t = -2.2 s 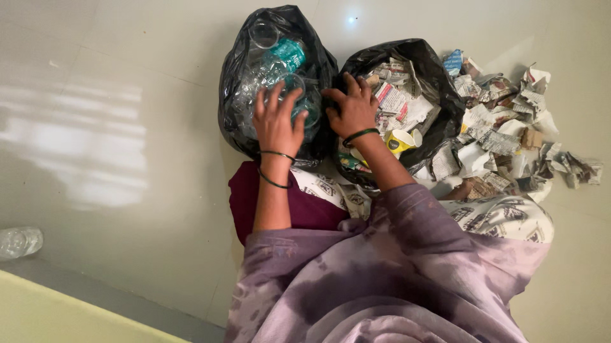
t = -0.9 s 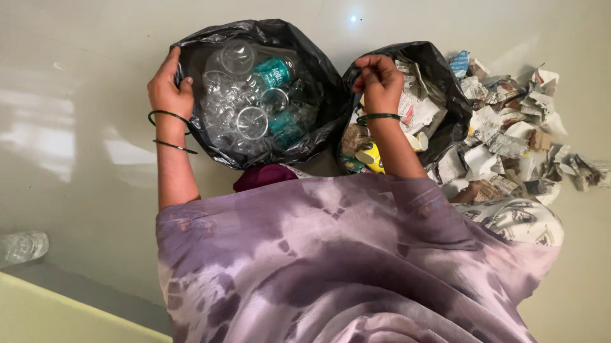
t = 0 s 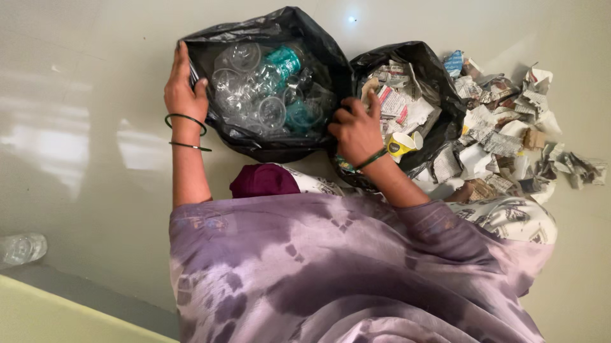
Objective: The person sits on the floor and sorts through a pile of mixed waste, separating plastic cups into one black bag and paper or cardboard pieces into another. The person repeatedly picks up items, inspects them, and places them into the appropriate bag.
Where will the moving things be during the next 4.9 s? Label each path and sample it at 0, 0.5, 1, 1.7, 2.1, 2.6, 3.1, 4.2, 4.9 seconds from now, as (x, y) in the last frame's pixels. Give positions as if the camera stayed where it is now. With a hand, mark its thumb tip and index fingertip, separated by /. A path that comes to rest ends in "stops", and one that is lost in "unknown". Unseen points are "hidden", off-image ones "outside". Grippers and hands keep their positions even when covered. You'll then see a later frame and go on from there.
black bag of paper scraps: (403, 111) (403, 111) (404, 117) (415, 104) (405, 104) (411, 105) stops
white paper piece: (475, 159) (475, 159) (475, 159) (475, 159) (475, 159) (475, 159) (475, 159) (472, 162) (419, 177)
left hand: (204, 82)/(181, 43) (250, 108)/(220, 65) (350, 128)/(353, 107) (325, 94)/(321, 90) (333, 105)/(329, 98) (357, 124)/(368, 109) (380, 156)/(396, 148) (379, 151)/(392, 147) (409, 180)/(410, 152)
right hand: (341, 134)/(334, 129) (385, 136)/(369, 121) (424, 145)/(434, 128) (471, 140)/(480, 111) (447, 143)/(446, 117) (518, 144)/(523, 123) (473, 157)/(464, 155) (484, 160)/(487, 159) (424, 172)/(427, 160)

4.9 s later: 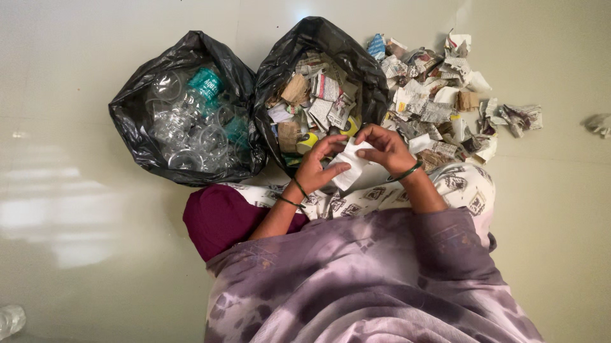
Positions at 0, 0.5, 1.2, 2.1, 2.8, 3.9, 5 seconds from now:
white paper piece: (349, 163) (336, 139) (335, 143) (332, 139) (332, 142) (331, 144) (312, 111)
left hand: (348, 167)/(344, 139) (336, 147)/(322, 132) (320, 136)/(321, 139) (312, 132)/(313, 133) (327, 135)/(323, 128) (314, 141)/(319, 139) (317, 126)/(300, 105)
right hand: (360, 155)/(359, 143) (357, 145)/(361, 128) (360, 137)/(357, 135) (353, 135)/(350, 117) (342, 145)/(342, 116) (351, 147)/(336, 144) (405, 133)/(402, 130)

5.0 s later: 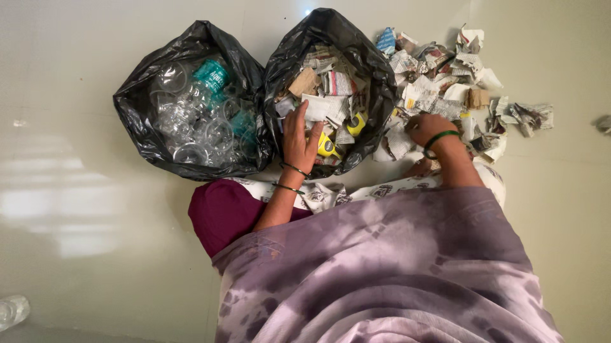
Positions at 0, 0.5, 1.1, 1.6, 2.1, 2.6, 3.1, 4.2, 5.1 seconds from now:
brownish newspaper scrap: (396, 143) (396, 130) (367, 150) (363, 148) (361, 156) (363, 149) (352, 146) (325, 111) (315, 111)
white tissue piece: hidden (384, 150) (384, 150) (384, 150) (384, 150) (384, 150) (384, 150) (384, 150) (407, 98)
left hand: (322, 124)/(305, 102) (323, 124)/(312, 105) (369, 171)/(364, 122) (355, 150)/(353, 128) (342, 136)/(345, 135) (349, 147)/(346, 127) (329, 136)/(341, 134) (326, 121)/(311, 102) (333, 127)/(328, 111)
right hand: (410, 132)/(407, 130) (405, 125)/(413, 124) (375, 144)/(372, 151) (375, 145)/(369, 149) (382, 136)/(383, 129) (377, 129)/(373, 125) (357, 142)/(353, 126) (417, 93)/(409, 87) (408, 112)/(414, 118)

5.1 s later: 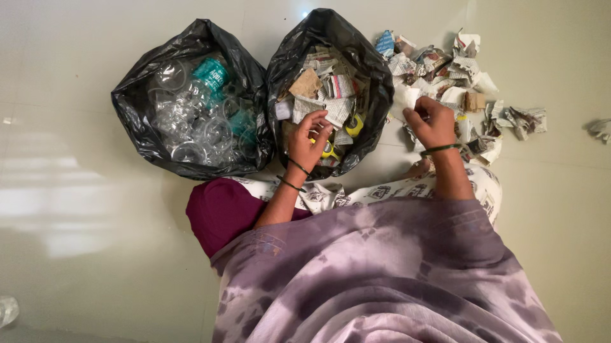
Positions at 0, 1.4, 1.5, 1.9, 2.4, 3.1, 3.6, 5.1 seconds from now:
white tissue piece: (406, 99) (345, 129) (350, 135) (351, 135) (351, 117) (343, 137) (342, 124) (312, 103)
left hand: (332, 127)/(327, 111) (331, 131)/(329, 135) (335, 134)/(333, 139) (329, 131)/(325, 137) (332, 133)/(327, 119) (330, 143)/(316, 106) (324, 128)/(319, 105) (315, 123)/(309, 101)
right hand: (407, 114)/(412, 119) (363, 129)/(367, 114) (365, 140)/(367, 106) (371, 123)/(365, 119) (368, 119)/(361, 118) (360, 123)/(358, 125) (365, 130)/(359, 120) (432, 97)/(426, 83)

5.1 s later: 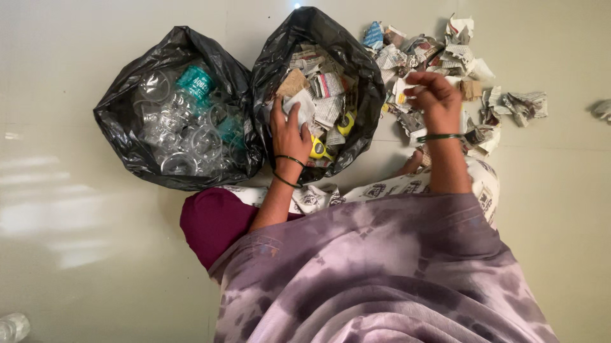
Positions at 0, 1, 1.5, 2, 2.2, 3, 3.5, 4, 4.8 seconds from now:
grey printed newspaper scrap: hidden (419, 99) (359, 143) (342, 134) (347, 136) (341, 132) (345, 134) (337, 137) (309, 102)
left hand: (305, 124)/(298, 103) (336, 127)/(329, 110) (342, 144)/(348, 128) (333, 131)/(322, 130) (337, 133)/(333, 132) (319, 125)/(327, 123) (332, 138)/(325, 120) (324, 133)/(320, 117) (309, 125)/(304, 104)
right hand: (420, 92)/(414, 78) (449, 94)/(442, 91) (378, 124)/(367, 126) (364, 133)/(360, 126) (359, 133)/(359, 135) (362, 126)/(363, 130) (357, 133)/(352, 121) (357, 135)/(342, 129) (485, 84)/(481, 69)

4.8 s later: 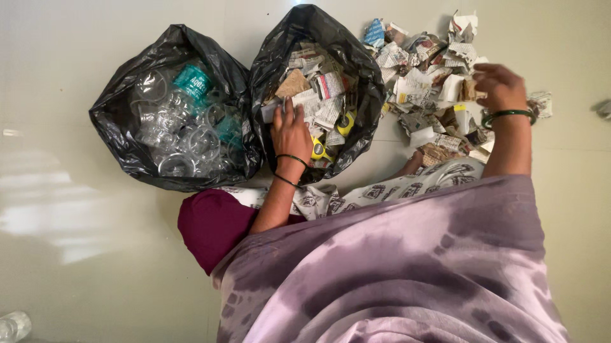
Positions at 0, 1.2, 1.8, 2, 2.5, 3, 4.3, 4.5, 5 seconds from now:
white paper piece: (450, 90) (357, 132) (341, 131) (333, 134) (335, 126) (348, 144) (334, 141) (322, 97) (297, 102)
left hand: (304, 125)/(299, 104) (354, 149)/(346, 122) (324, 129)/(321, 120) (318, 128)/(316, 111) (328, 129)/(325, 112) (320, 131)/(316, 112) (327, 130)/(315, 110) (292, 118)/(283, 104) (281, 117)/(271, 100)
right hand: (479, 82)/(475, 67) (366, 136)/(363, 124) (364, 131)/(359, 117) (365, 136)/(363, 104) (341, 147)/(341, 128) (364, 123)/(361, 118) (343, 135)/(340, 127) (335, 100)/(332, 93) (302, 130)/(294, 107)

